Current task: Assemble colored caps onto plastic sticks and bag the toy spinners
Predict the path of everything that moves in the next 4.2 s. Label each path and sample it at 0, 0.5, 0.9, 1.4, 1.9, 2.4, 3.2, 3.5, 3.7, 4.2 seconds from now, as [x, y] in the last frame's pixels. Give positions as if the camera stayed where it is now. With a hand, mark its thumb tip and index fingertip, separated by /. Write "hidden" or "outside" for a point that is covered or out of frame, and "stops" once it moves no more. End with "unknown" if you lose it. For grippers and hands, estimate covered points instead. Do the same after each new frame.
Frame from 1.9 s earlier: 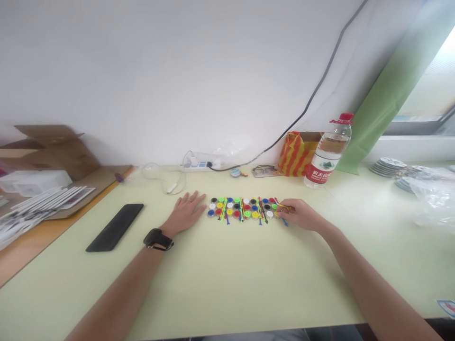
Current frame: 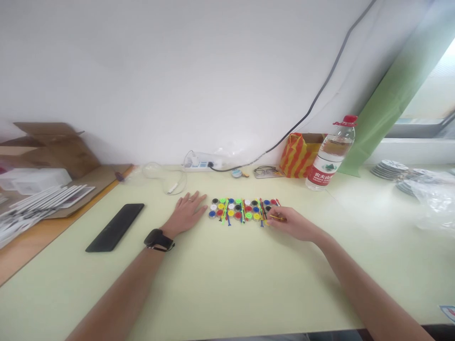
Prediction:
yellow plastic cap: [267, 223] [248, 245] [246, 238] [248, 232] [248, 230] [247, 234] [249, 224] stops
yellow plastic stick: [276, 217] [259, 228] [264, 213] [246, 235] [256, 230] [252, 234] [251, 231] [250, 226] [252, 225] [254, 233]
left hand: [207, 207]/[206, 196] [245, 251]/[246, 239] [251, 246]/[250, 238] [256, 243]/[255, 231] [253, 237]/[253, 230] [252, 240]/[252, 236] [248, 227]/[248, 220] [249, 226]/[247, 220] [250, 229]/[248, 222] [251, 231]/[248, 223]
right hand: [268, 222]/[272, 226] [254, 233]/[250, 236] [265, 219]/[261, 223] [261, 231]/[249, 219] [258, 232]/[252, 222] [260, 229]/[255, 223] [262, 229]/[256, 209] [265, 220]/[278, 242] [259, 226]/[264, 229] [260, 228]/[256, 207]

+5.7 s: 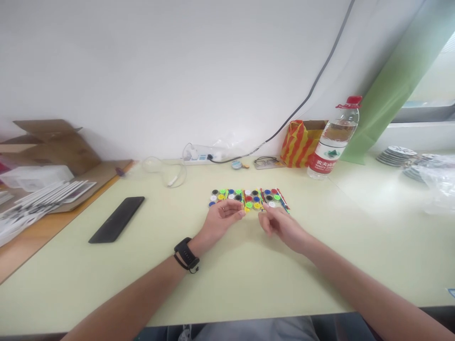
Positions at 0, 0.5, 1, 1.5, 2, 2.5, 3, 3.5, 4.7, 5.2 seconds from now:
yellow plastic stick: [249, 210] [251, 216] [251, 217] [252, 213] [251, 213] [252, 220] [251, 216] [252, 216] [251, 216] [250, 213]
right hand: [263, 203]/[268, 232] [255, 219]/[251, 209] [261, 209]/[270, 226] [256, 218]/[255, 201] [262, 207]/[270, 225] [255, 219]/[253, 206] [263, 205]/[271, 227] [252, 218]/[254, 216] [255, 220]/[254, 206] [263, 207]/[274, 226]

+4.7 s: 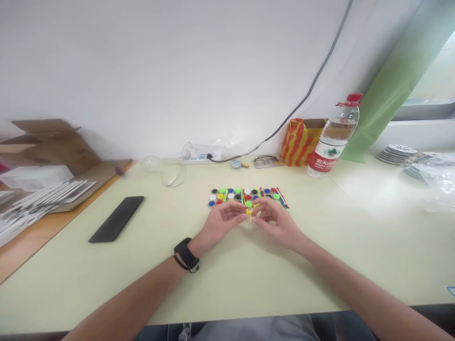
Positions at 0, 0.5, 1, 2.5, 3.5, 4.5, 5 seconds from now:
yellow plastic cap: [249, 212] [247, 210] [249, 212] [258, 210] hidden hidden [303, 198]
yellow plastic stick: [250, 215] [249, 212] [250, 217] [259, 208] hidden hidden hidden
left hand: [248, 217]/[247, 210] [247, 216]/[245, 209] [247, 217]/[247, 210] [252, 222]/[250, 211] [252, 223]/[252, 223] stops
right hand: [254, 219]/[253, 205] [262, 206]/[273, 225] [254, 219]/[253, 208] [261, 209]/[269, 219] [297, 191]/[305, 196] [293, 194]/[296, 198] [297, 185]/[294, 186]

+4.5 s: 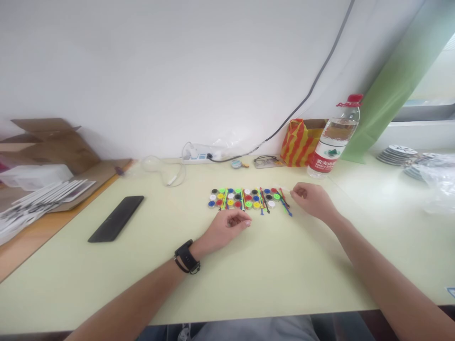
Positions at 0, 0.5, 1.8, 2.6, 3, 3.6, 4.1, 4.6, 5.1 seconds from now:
white plastic cap: [272, 204] [272, 204] [272, 204] [239, 218] [239, 216] [241, 220] [245, 224] [246, 217] [247, 218]
white plastic stick: hidden [286, 189] hidden [245, 211] [242, 212] [252, 217] [249, 227] [251, 221] [252, 223]
left hand: [251, 224]/[251, 225] [251, 224]/[251, 226] [256, 231]/[252, 220] [251, 224]/[246, 217] [247, 216]/[246, 212] [250, 224]/[246, 220] [251, 227]/[250, 224] [249, 221]/[247, 215] [250, 222]/[248, 217]
right hand: [293, 194]/[296, 198] [297, 185]/[294, 186] [289, 209]/[287, 214] [261, 216]/[258, 216] [259, 220]/[255, 219] [257, 217]/[255, 214] [259, 213]/[257, 208] [262, 211]/[263, 187] [257, 215]/[264, 223]

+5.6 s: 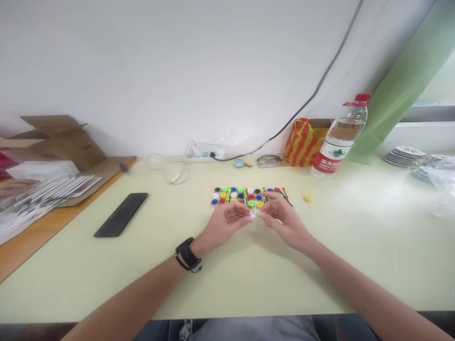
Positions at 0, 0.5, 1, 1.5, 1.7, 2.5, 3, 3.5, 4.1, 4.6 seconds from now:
right hand: [262, 214]/[259, 200] [265, 212]/[257, 205] [263, 213]/[271, 182] [265, 209]/[273, 225] [258, 218]/[260, 215] [269, 205]/[267, 216] [264, 214]/[262, 191] [265, 210]/[266, 216] [259, 215]/[263, 217] [264, 214]/[261, 205]

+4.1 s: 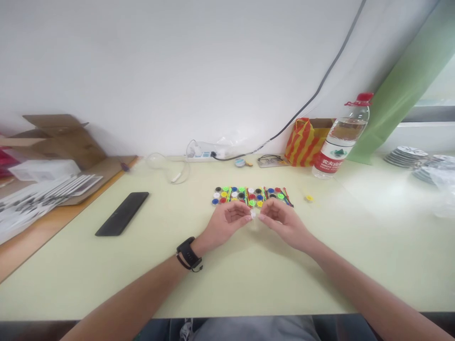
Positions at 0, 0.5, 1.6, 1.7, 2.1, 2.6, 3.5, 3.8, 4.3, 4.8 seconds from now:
white plastic stick: [256, 215] [256, 215] [256, 218] [254, 220] [256, 217] [254, 222] [253, 223] [256, 221] [255, 222] [254, 224]
right hand: [260, 215]/[264, 217] [265, 214]/[262, 205] [267, 215]/[278, 237] [268, 213]/[280, 232] [262, 216]/[259, 218] [264, 222]/[262, 192] [262, 218]/[271, 230] [257, 222]/[256, 219] [264, 217]/[267, 186] [259, 220]/[265, 225]

